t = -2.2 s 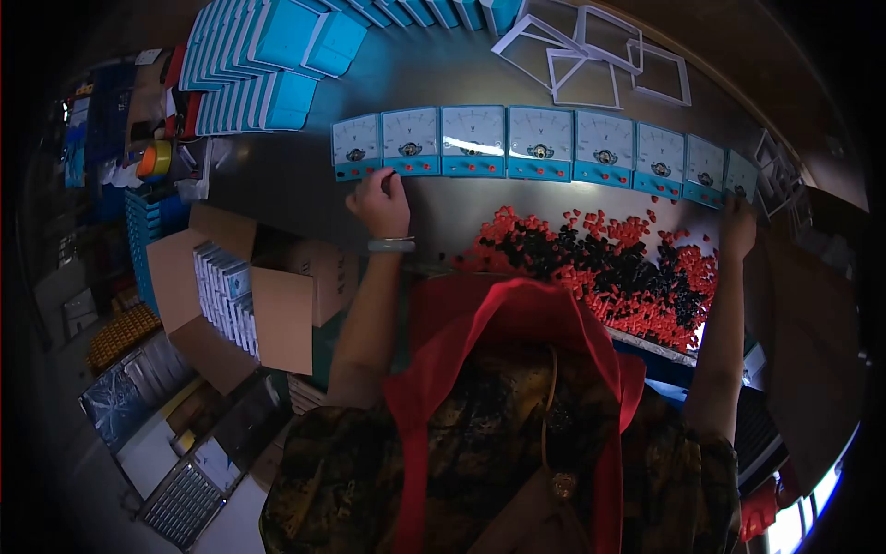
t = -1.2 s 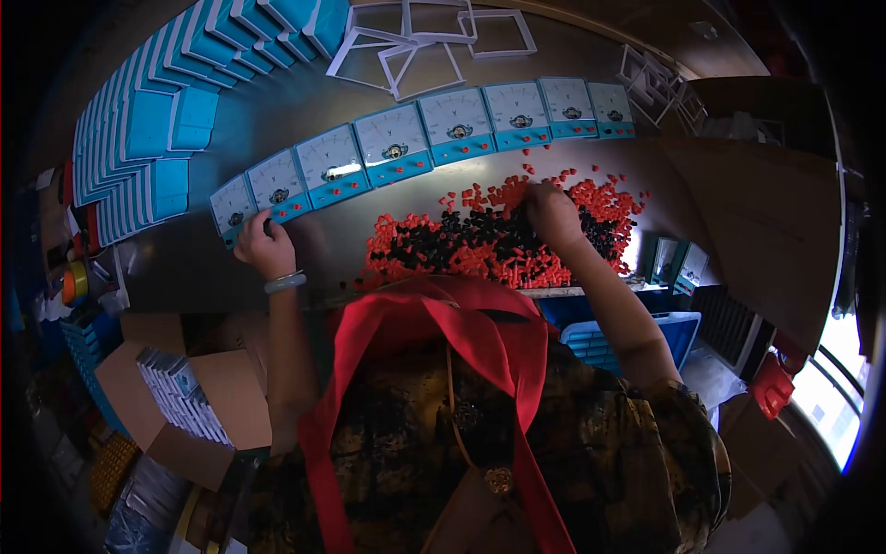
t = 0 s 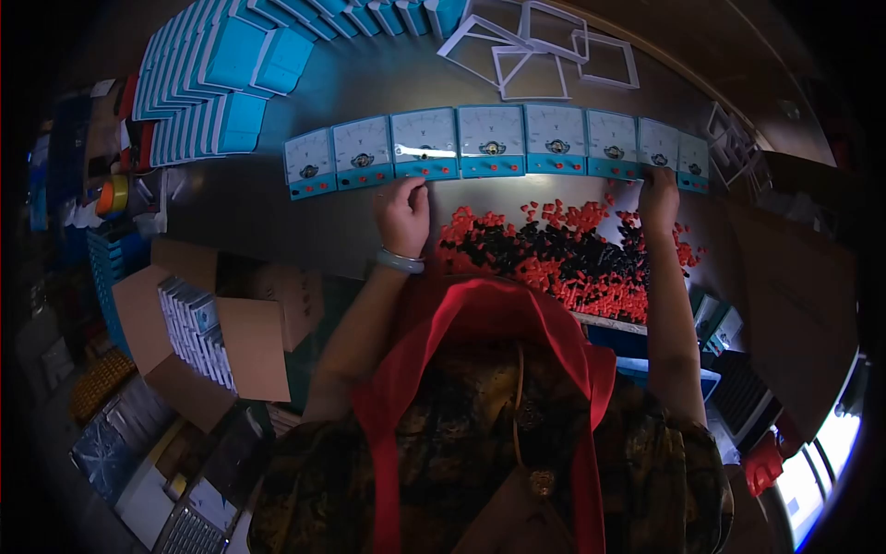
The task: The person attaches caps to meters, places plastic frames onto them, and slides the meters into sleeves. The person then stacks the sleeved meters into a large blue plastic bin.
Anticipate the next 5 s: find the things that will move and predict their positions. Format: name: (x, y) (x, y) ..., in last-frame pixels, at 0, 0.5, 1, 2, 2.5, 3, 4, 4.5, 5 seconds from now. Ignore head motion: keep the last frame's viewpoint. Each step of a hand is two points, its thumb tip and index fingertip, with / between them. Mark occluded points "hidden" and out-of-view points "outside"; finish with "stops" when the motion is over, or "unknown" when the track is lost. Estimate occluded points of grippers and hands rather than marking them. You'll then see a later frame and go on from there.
left hand: (424, 189)/(422, 181) (411, 170)/(397, 180) (410, 174)/(412, 167) (523, 222)/(526, 222) (478, 173)/(472, 172) (477, 176)/(479, 172) (528, 174)/(538, 138) (548, 171)/(550, 167) (655, 150)/(681, 140)
right hand: (650, 177)/(646, 170) (647, 175)/(655, 167) (594, 233)/(597, 230) (603, 175)/(599, 169) (599, 169)/(608, 170) (528, 232)/(525, 222) (540, 171)/(546, 163) (603, 170)/(613, 165) (673, 165)/(703, 154)

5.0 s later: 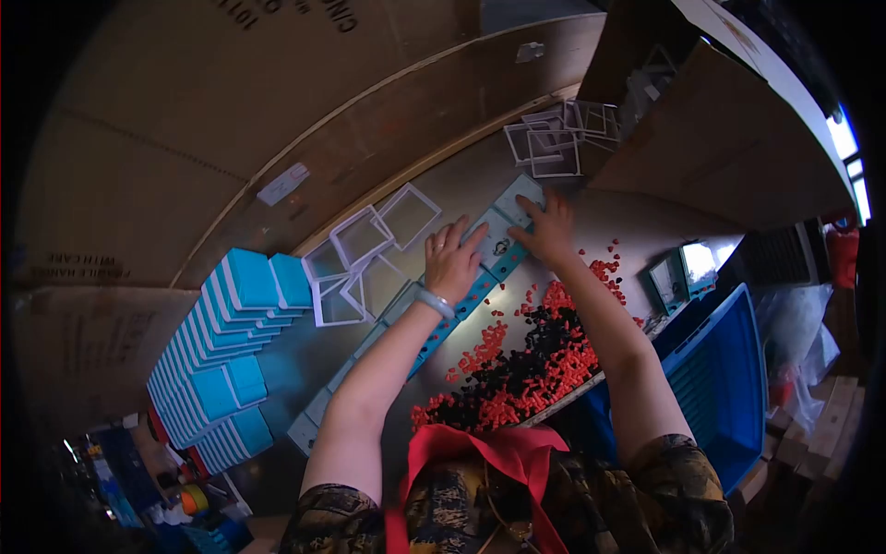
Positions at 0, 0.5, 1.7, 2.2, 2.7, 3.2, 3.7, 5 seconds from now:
left hand: (477, 256)/(483, 226) (498, 229)/(508, 208) (484, 243)/(495, 217) (403, 341)/(406, 312) (401, 343)/(405, 316) (348, 407)/(347, 381) (345, 404)/(348, 383) (326, 420)/(322, 400)
right hand: (513, 232)/(523, 193) (489, 291)/(517, 246) (441, 383)/(449, 342) (400, 405)/(403, 370) (389, 409)/(386, 381) (363, 462)/(351, 442) (342, 476)/(324, 459) (324, 504)/(300, 500)

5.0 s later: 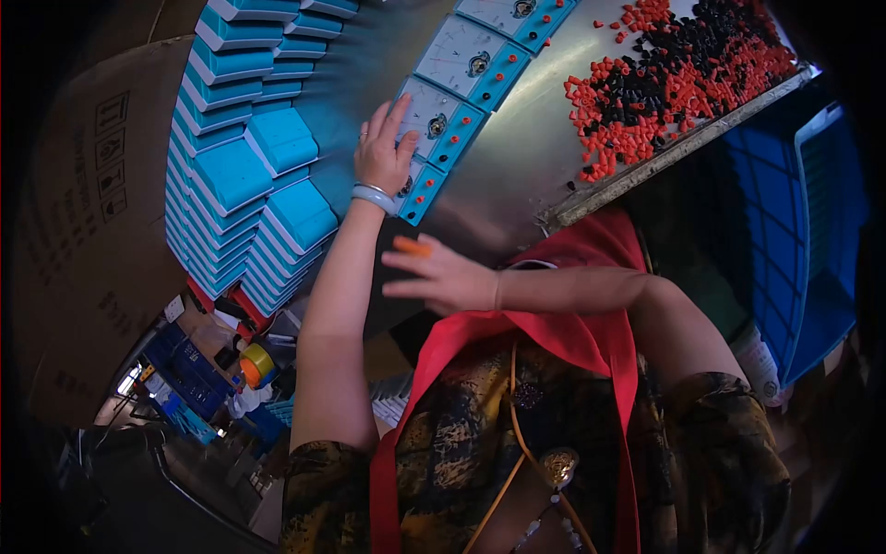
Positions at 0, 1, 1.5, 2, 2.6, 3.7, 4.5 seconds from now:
teal meter with white dial: (415, 187) (396, 167) (394, 165) (395, 167) (397, 158) (389, 165) (377, 174)
white plastic frame: hidden hidden hidden hidden hidden (386, 159) (376, 177)
left hand: (419, 132)/(408, 98) (389, 146)/(360, 175) (391, 147)/(358, 171) (395, 146)/(361, 178) (407, 182)/(406, 199) (438, 185)/(343, 141) (433, 150)/(374, 131)

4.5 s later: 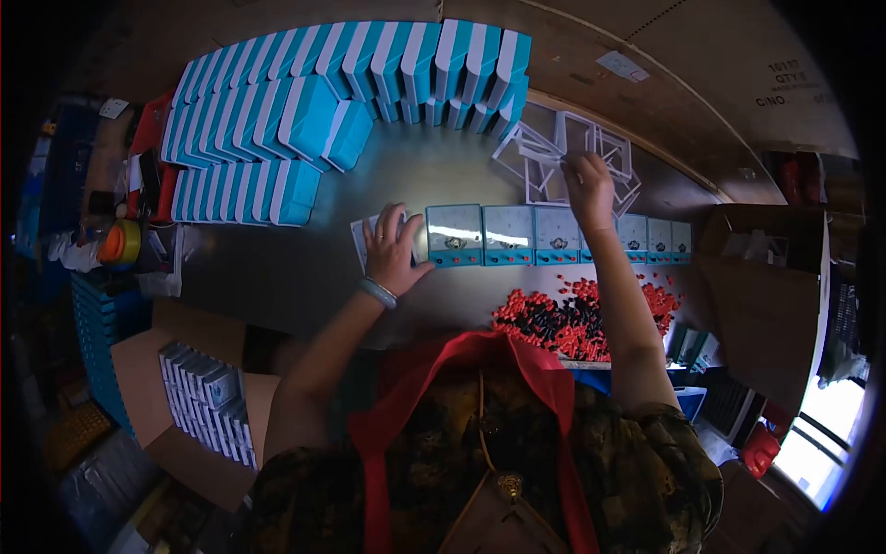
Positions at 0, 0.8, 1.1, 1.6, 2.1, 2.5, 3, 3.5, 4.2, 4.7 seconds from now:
teal meter with white dial: (508, 235) (508, 235) (508, 235) (508, 235) (508, 235) (518, 235) (498, 231) (536, 228) stops
teal meter with white dial: (556, 235) (556, 235) (556, 235) (556, 235) (556, 235) (556, 235) (556, 235) (556, 235) (550, 225) (488, 224)
white plastic frame: hidden (509, 208) (454, 234) (457, 231) (446, 238) (464, 232) stops
white plastic frame: hidden hidden hidden (565, 160) (548, 214) (524, 237) (501, 230) (536, 228) stops
white plastic frame: hidden hidden hidden hidden hidden hidden (566, 141) (577, 218) (549, 225) (488, 224)
white plastic frame: hidden hidden hidden hidden hidden hidden hidden hidden (660, 209) (614, 233)
left hand: (430, 265)/(419, 224) (475, 263)/(471, 249) (462, 271)/(458, 204) (463, 268)/(459, 200) (463, 271)/(472, 216) (508, 274)/(517, 205) (494, 263)/(517, 214) (592, 252)/(556, 185) (552, 256)/(571, 211) (604, 267)/(616, 203)
right hand: (567, 165)/(568, 159) (538, 183)/(545, 181) (466, 215)/(483, 201) (557, 155)/(553, 149) (565, 201)/(572, 197) (533, 228)/(543, 223) (553, 175)/(556, 171) (567, 246)/(560, 234) (650, 224)/(651, 216) (632, 238)/(629, 239)

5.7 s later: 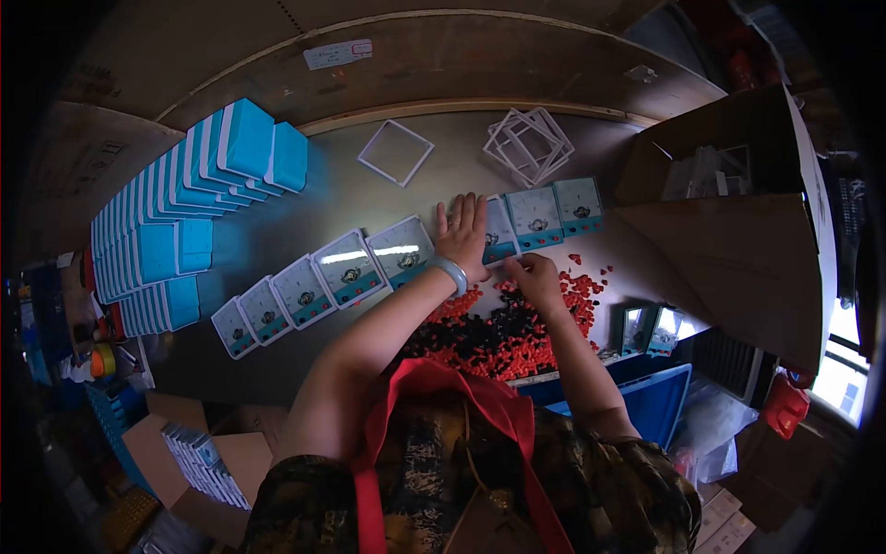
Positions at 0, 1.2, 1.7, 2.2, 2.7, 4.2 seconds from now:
teal meter with white dial: (302, 291) (302, 291) (302, 291) (302, 291) (302, 291) (237, 315)
teal meter with white dial: (347, 269) (347, 269) (347, 269) (347, 269) (347, 269) (259, 296)
teal meter with white dial: (403, 251) (403, 251) (403, 251) (403, 251) (403, 251) (287, 286)
teal meter with white dial: (487, 231) (392, 249) (392, 249) (392, 249) (392, 249) (255, 302)
teal meter with white dial: (534, 217) (534, 217) (481, 224) (449, 220) (449, 220) (294, 276)
teal meter with white dial: (579, 206) (579, 206) (579, 206) (537, 215) (535, 213) (326, 264)
white plastic frame: (302, 291) (302, 291) (302, 291) (302, 291) (302, 291) (236, 315)
white plastic frame: (347, 269) (347, 269) (347, 269) (347, 269) (347, 269) (256, 299)
white plastic frame: (403, 251) (403, 251) (403, 251) (403, 251) (403, 251) (282, 289)
white plastic frame: (487, 231) (392, 249) (392, 249) (392, 249) (392, 249) (256, 301)
white plastic frame: hidden (488, 174) (481, 223) (449, 220) (449, 220) (297, 275)
white plastic frame: hidden hidden (513, 152) (541, 210) (537, 209) (303, 276)
left hand: (488, 272)/(480, 197) (478, 262)/(447, 179) (491, 257)/(501, 196) (531, 250)/(536, 183) (529, 246)/(527, 178) (274, 326)/(237, 278)
right hand: (502, 265)/(506, 267) (507, 179)/(504, 188) (510, 151)/(509, 145) (556, 215)/(551, 202) (548, 201)/(553, 187) (310, 260)/(342, 233)

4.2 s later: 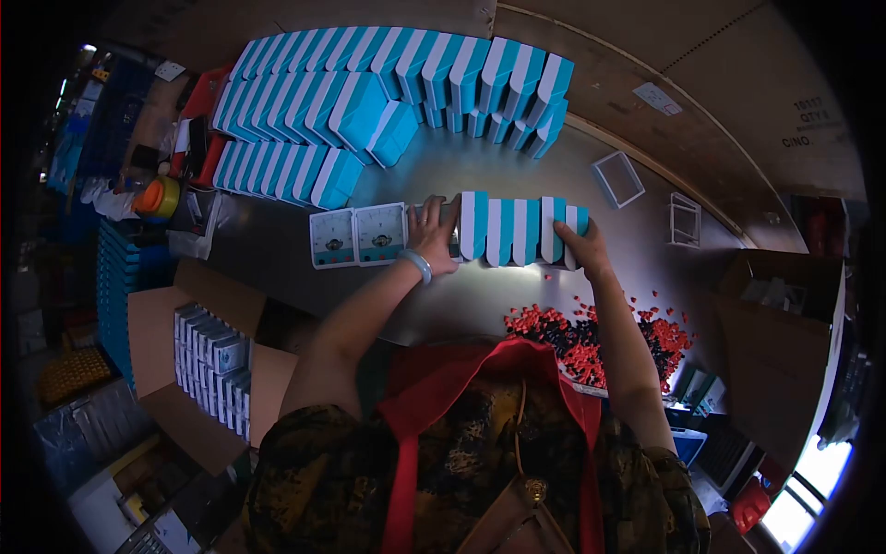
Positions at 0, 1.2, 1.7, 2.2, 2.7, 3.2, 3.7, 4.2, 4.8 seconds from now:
teal meter with white dial: (332, 238) (337, 237) (375, 232) (380, 228) (356, 226) (203, 153) (207, 156) (207, 156) hidden
teal meter with white dial: (379, 234) (364, 235) (401, 233) (407, 228) (384, 226) (218, 156) (221, 158) (221, 158) hidden
teal meter with white dial: (432, 230) (402, 229) (427, 237) (430, 226) (408, 228) (233, 159) (236, 159) (236, 159) hidden
teal meter with white dial: (473, 226) (427, 229) (458, 224) (454, 223) (442, 225) (252, 159) (251, 161) (251, 161) hidden
teal meter with white dial: (501, 231) (446, 233) (475, 222) (478, 229) (467, 231) (266, 163) (267, 165) (267, 165) hidden
teal meter with white dial: (526, 231) (408, 220) (408, 220) (465, 222) (465, 233) (270, 165) (284, 167) (284, 167) hidden
teal meter with white dial: (552, 230) (494, 219) (494, 219) (512, 224) (506, 232) (308, 163) (304, 168) (304, 168) hidden
teal meter with white dial: (576, 235) (539, 230) (539, 230) (531, 233) (523, 235) (283, 166) (385, 173) hidden hidden
white plastic frame: (332, 238) (330, 237) (364, 230) (372, 228) (337, 230) (185, 155) (187, 152) hidden hidden
white plastic frame: (379, 234) (358, 236) (389, 234) (392, 228) (369, 228) (200, 159) (201, 154) hidden hidden
white plastic frame: (432, 230) (395, 230) (421, 239) (417, 226) (396, 230) (215, 161) (216, 155) hidden hidden
white plastic frame: (468, 226) (416, 230) (428, 226) (442, 222) (426, 226) (232, 160) (229, 156) hidden hidden
white plastic frame: (494, 231) (441, 236) (469, 218) (470, 229) (457, 233) (252, 164) (244, 162) hidden hidden
white plastic frame: (521, 231) (417, 219) (417, 219) (461, 223) (456, 235) (264, 166) (264, 165) hidden hidden
white plastic frame: (547, 230) (506, 221) (506, 221) (514, 226) (504, 232) (295, 164) (285, 163) hidden hidden
white plastic frame: (570, 235) (534, 231) (534, 231) (527, 234) (518, 237) (279, 169) (385, 171) hidden hidden
left hand: (455, 261)/(450, 195) (371, 264)/(367, 208) (402, 266)/(393, 225) (405, 249)/(367, 202) (365, 248)/(335, 210) (188, 148)/(198, 140) (196, 194)/(179, 190) (484, 298)/(486, 251) (599, 359)/(629, 335)
right hand: (556, 224)/(572, 217) (412, 183)/(415, 177) (391, 195)/(402, 197) (525, 196)/(535, 173) (535, 225)/(532, 221) (308, 169)/(334, 160) (402, 168)/(405, 177) (486, 219)/(495, 208) (605, 488)/(607, 485)

